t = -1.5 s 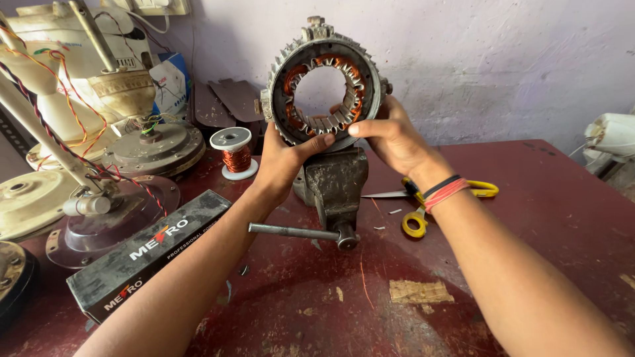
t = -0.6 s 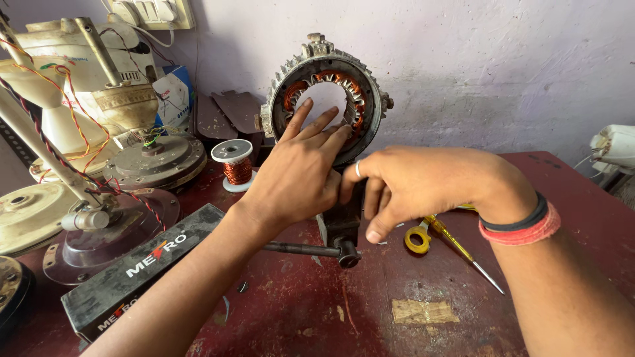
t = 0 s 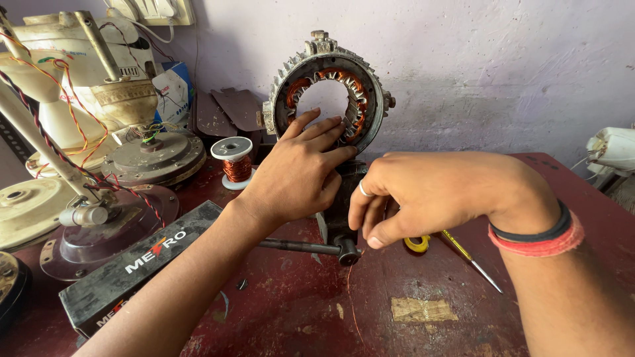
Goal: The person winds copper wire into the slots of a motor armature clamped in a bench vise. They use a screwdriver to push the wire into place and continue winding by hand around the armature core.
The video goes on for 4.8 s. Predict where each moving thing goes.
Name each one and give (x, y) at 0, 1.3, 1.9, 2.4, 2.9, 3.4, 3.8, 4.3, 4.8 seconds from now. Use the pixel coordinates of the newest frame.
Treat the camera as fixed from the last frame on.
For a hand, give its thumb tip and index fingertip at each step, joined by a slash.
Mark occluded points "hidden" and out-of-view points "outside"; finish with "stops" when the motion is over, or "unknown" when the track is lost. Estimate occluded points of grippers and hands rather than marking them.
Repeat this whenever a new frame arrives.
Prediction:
loose strand of copper wire: (349, 278) (349, 204) (359, 226) (353, 234) (365, 232) (352, 241) (343, 251) (344, 246) (350, 240)
left hand: (331, 173)/(350, 148) (302, 160)/(322, 138) (296, 178)/(323, 133) (292, 141)/(309, 122) (229, 80)/(262, 88) (255, 86)/(313, 107) (265, 90)/(320, 104) (269, 95)/(316, 100) (274, 124)/(304, 105)
right hand: (380, 242)/(367, 230) (342, 128)/(336, 125) (342, 136)/(335, 129) (351, 132)/(348, 130) (348, 135)/(351, 130) (347, 133)/(332, 107) (340, 139)/(328, 109) (339, 146)/(330, 110) (334, 155)/(332, 119)

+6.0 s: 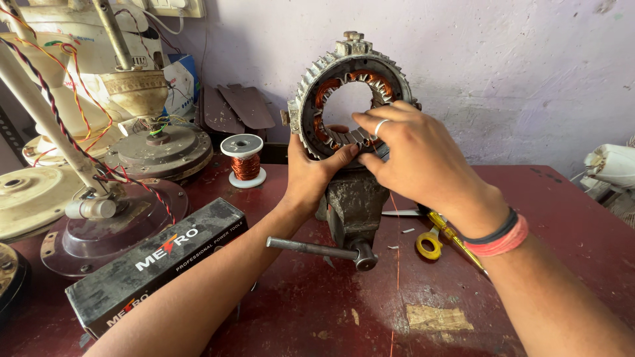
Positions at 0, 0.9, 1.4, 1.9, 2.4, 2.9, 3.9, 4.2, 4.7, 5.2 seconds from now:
loose strand of copper wire: (399, 243) (394, 247) (383, 248) (394, 246) (405, 245) (392, 247) (383, 243) (372, 242) (373, 244) (377, 247)
left hand: (355, 150)/(336, 129) (353, 151)/(330, 116) (349, 151)/(331, 115) (345, 149)/(332, 117) (354, 149)/(333, 130) (354, 152)/(331, 130) (354, 155)/(332, 128) (355, 155)/(329, 121) (355, 155)/(327, 123) (355, 153)/(335, 126)
right hand: (364, 155)/(357, 116) (381, 149)/(375, 138) (373, 143)/(369, 132) (378, 149)/(375, 143) (379, 158)/(384, 158) (381, 162)/(385, 161) (373, 161)/(367, 144) (372, 150)/(366, 143) (443, 90)/(449, 80) (364, 144)/(367, 106)

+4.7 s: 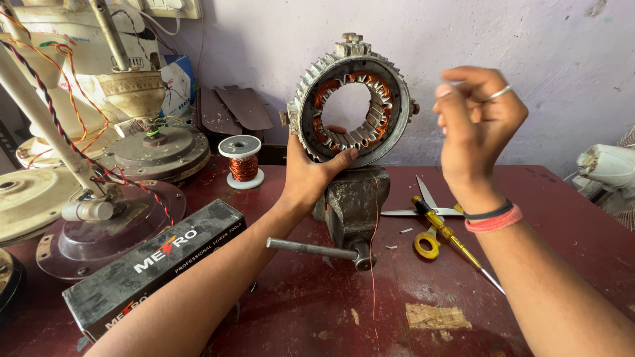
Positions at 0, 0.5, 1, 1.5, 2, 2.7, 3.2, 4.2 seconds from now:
yellow-handled screwdriver: (453, 241) (453, 241) (453, 241) (453, 241) (453, 241) (453, 241) (453, 241) (417, 60)
left hand: (354, 154)/(326, 123) (354, 152)/(333, 126) (343, 153)/(328, 125) (342, 163)/(341, 135) (348, 166)/(342, 138) (353, 156)/(330, 120) (356, 154)/(338, 131) (348, 149)/(323, 123)
right hand: (440, 90)/(445, 81) (363, 144)/(365, 106) (363, 145)/(364, 103) (361, 153)/(358, 115) (368, 146)/(366, 103) (361, 154)/(361, 112) (417, 174)/(423, 180) (463, 46)/(458, 62)

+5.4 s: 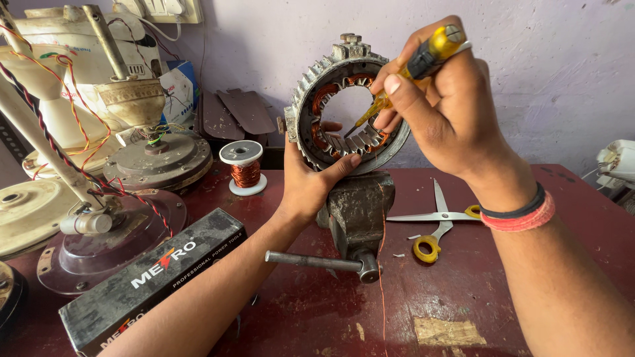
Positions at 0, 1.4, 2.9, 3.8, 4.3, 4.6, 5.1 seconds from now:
yellow-handled screwdriver: (395, 87) (366, 100) (559, 55) (432, 223) stops
left hand: (356, 159)/(325, 126) (356, 159)/(337, 134) (358, 158)/(342, 132) (360, 158)/(341, 130) (363, 160)/(345, 137) stops
right hand: (395, 80)/(407, 61) (357, 110)/(362, 91) outside/(564, 15) (408, 137)/(391, 122) (374, 148)/(370, 100) (380, 150)/(373, 107) (372, 150)/(369, 118)

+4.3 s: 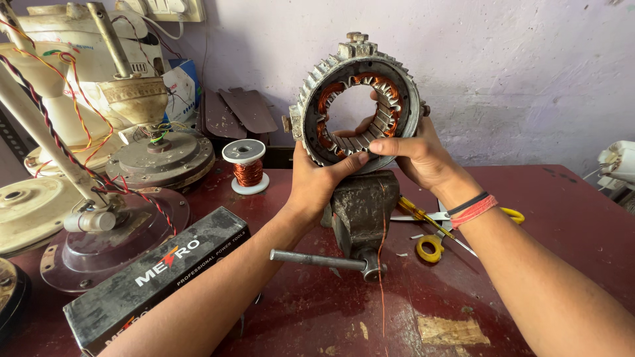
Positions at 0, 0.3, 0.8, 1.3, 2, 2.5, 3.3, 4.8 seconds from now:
loose strand of copper wire: (380, 248) (380, 248) (380, 248) (380, 248) (380, 248) (380, 248) (392, 243) (380, 242)
left hand: (364, 159)/(346, 136) (365, 158)/(347, 136) (365, 156)/(349, 137) (361, 155)/(342, 136) (366, 156)/(349, 137) (366, 161)/(333, 126) (392, 198)/(384, 143) (374, 187)/(369, 159)
right hand: (376, 146)/(371, 98) (382, 149)/(374, 106) (374, 148)/(370, 116) (381, 149)/(371, 116) (373, 149)/(374, 121) (381, 149)/(377, 124) (385, 154)/(376, 128) (391, 154)/(379, 123)

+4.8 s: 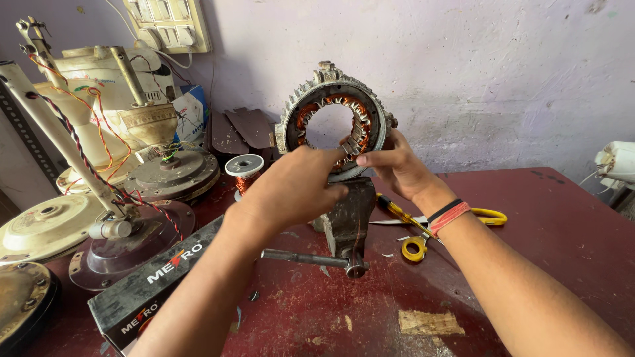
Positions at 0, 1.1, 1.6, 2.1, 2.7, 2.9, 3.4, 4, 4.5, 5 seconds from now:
left hand: (342, 190)/(339, 167) (349, 161)/(344, 163) (350, 161)/(344, 171) (351, 166)/(344, 174) (344, 159)/(340, 166) (345, 159)/(341, 168) (345, 161)/(340, 155) (349, 160)/(345, 163) (352, 164)/(344, 166) (324, 188)/(341, 164)
right hand: (362, 162)/(352, 136) (363, 158)/(353, 135) (356, 148)/(352, 137) (357, 154)/(355, 136) (364, 147)/(356, 134) (365, 144)/(357, 133) (366, 145)/(359, 134) (359, 146)/(354, 136) (355, 152)/(353, 139) (354, 154)/(349, 131)

